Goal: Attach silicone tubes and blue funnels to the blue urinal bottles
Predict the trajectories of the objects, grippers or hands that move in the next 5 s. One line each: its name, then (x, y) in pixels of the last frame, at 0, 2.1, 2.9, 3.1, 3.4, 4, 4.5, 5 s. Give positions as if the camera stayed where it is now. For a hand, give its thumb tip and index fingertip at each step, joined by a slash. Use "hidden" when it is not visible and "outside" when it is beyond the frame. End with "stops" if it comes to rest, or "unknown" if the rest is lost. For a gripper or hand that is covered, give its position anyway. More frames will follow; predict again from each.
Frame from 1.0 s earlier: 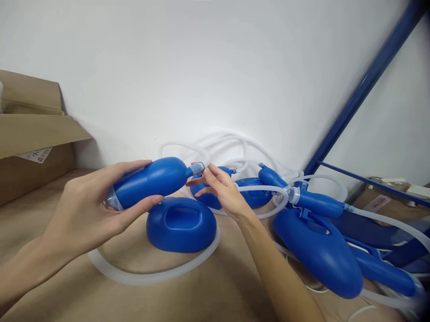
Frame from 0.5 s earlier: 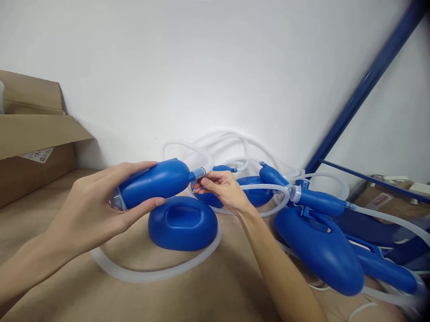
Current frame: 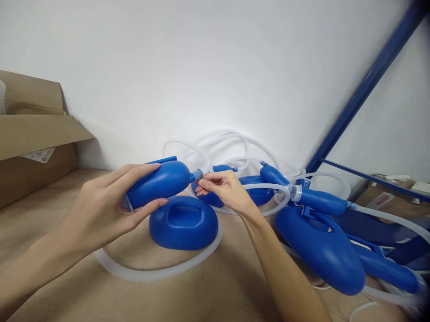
blue funnel with white rim: (159, 183) (150, 181) (66, 162) stops
blue urinal bottle: (183, 224) (137, 202) (88, 191) (87, 189) (83, 190) stops
translucent silicone tube: (148, 276) (94, 224) (96, 215) (91, 214) (84, 208) stops
blue urinal bottle: (210, 195) (210, 195) (210, 195) (210, 195) (210, 195) (210, 195) (200, 193) (202, 214)
blue funnel with hook: (223, 170) (223, 170) (223, 170) (223, 170) (223, 170) (223, 170) (205, 169) (208, 164)
translucent silicone tube with cap: (265, 186) (265, 186) (265, 186) (265, 186) (265, 186) (263, 184) (251, 214) (183, 264)
white plastic ring: hidden (209, 173) (209, 173) (209, 173) (209, 173) (209, 173) (190, 171) (185, 167)
translucent lid with tether ring: hidden (132, 195) (37, 168) (32, 168) stops
small metal hose clip: (200, 174) (171, 164) (102, 150) stops
small metal hose clip: hidden (237, 168) (237, 168) (237, 168) (237, 168) (237, 168) (226, 175) (231, 177)
left hand: (165, 198)/(159, 168) (172, 211)/(184, 201) (109, 183)/(108, 189) (110, 184)/(111, 188) (155, 209)/(155, 196) (209, 205)/(206, 181) (206, 204)/(213, 191) (187, 211)/(194, 193)
right hand: (195, 181)/(195, 188) (166, 216)/(168, 189) (189, 210)/(184, 195) (192, 211)/(190, 194) (231, 205)/(241, 192) (231, 196)/(228, 184) (214, 235)/(205, 229) unknown

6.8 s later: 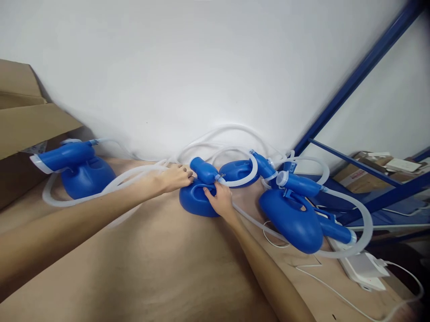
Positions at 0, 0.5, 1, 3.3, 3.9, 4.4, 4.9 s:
blue funnel with hook: (204, 171) (203, 171) (203, 175) (202, 173) (241, 160) (266, 223) (209, 189)
translucent silicone tube with cap: (124, 177) (115, 185) (103, 187) (130, 228) (121, 216) (120, 210) (105, 207)
white plastic ring: hidden hidden (188, 168) (186, 170) (236, 173) (245, 259) (191, 201)
small metal hose clip: (222, 180) (221, 181) (227, 182) (222, 172) (243, 129) (274, 165) (225, 169)
left hand: (185, 178)/(188, 182) (182, 177)/(176, 168) (159, 167)/(160, 165) (159, 200)/(152, 207) (155, 194)/(160, 190) (152, 195)/(155, 187) (200, 195)/(202, 186)
right hand: (205, 187)/(208, 179) (204, 188)/(208, 180) (207, 189)/(208, 186) (223, 169)/(218, 167) (242, 123)/(227, 134) (266, 134)/(247, 159) (226, 160)/(223, 159)

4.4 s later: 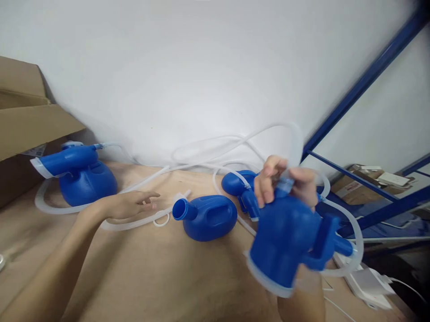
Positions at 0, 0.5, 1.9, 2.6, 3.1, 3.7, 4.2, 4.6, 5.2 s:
blue urinal bottle: (209, 218) (209, 218) (209, 218) (209, 218) (209, 218) (207, 241) (205, 259) (207, 255) (207, 255)
blue funnel with hook: (284, 240) (220, 200) (215, 179) (207, 170) hidden hidden (199, 222) (241, 204) (225, 194)
translucent silicone tube with cap: (134, 224) (114, 218) (110, 222) (117, 224) hidden hidden (137, 241) (151, 230) (119, 232)
white plastic ring: (269, 281) (203, 213) (198, 174) (189, 165) hidden hidden (180, 233) (213, 207) (202, 200)
translucent lid with tether ring: (161, 219) hidden (180, 190) (194, 194) (197, 202) (174, 208) (172, 218) (169, 227) (169, 227)
small metal hose clip: (286, 179) (234, 179) (238, 180) (232, 172) hidden hidden hidden hidden hidden
left hand: (158, 204)/(159, 195) (214, 208)/(213, 197) (198, 190)/(195, 186) (195, 181)/(196, 185) (183, 173)/(183, 181) (173, 196)/(169, 201) (169, 202)/(162, 207) (190, 199)/(191, 202) (208, 208)/(196, 215)
right hand: (287, 151)/(264, 173) (237, 172)/(234, 170) (249, 165)/(241, 174) (244, 157)/(235, 167) unknown

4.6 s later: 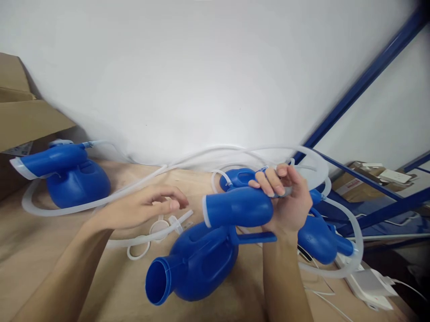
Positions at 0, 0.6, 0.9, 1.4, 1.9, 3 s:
blue funnel with hook: (238, 207) (221, 196) (221, 195) (215, 186) (190, 180) (170, 174)
translucent silicone tube with cap: (131, 241) (99, 241) (132, 247) (136, 248) (130, 250) (126, 247)
white plastic ring: (206, 212) (195, 202) (185, 202) (176, 210) stops
small metal hose clip: hidden hidden hidden (244, 178) (227, 169) (225, 160)
left hand: (182, 201)/(185, 203) (202, 212)/(189, 219) (190, 211)/(176, 215) (180, 209)/(173, 213) (179, 182)/(180, 179) (164, 184)/(159, 167)
right hand: (284, 162)/(282, 177) (243, 157)/(248, 166) (243, 157)/(247, 165) (250, 156)/(248, 169) (233, 163)/(225, 161) (227, 163)/(220, 168)

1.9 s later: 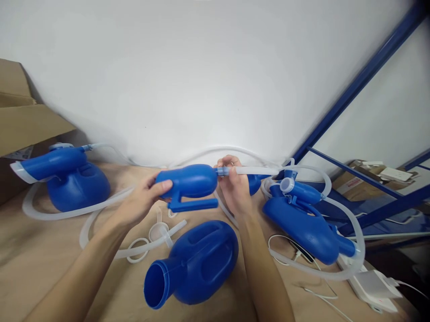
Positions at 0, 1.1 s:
blue funnel with hook: (188, 182) (168, 175)
small metal hose clip: (224, 170) (223, 161)
left hand: (178, 183)/(178, 180) (162, 186)/(157, 169)

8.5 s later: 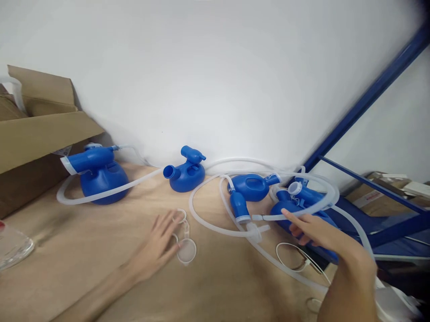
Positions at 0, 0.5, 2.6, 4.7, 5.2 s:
blue funnel with white rim: (89, 160) (82, 156) (131, 168) hidden hidden
blue urinal bottle: (104, 182) (99, 180) (137, 190) (138, 189) hidden
translucent silicone tube: (104, 194) (104, 182) (51, 205) (69, 196) (74, 211)
translucent lid with tether ring: (67, 165) (58, 159) (119, 190) (123, 201) (168, 229)
left hand: (175, 238)/(179, 212) (127, 172)/(110, 157) (124, 196)/(121, 186) (136, 180)/(123, 180) (160, 208)/(155, 208)

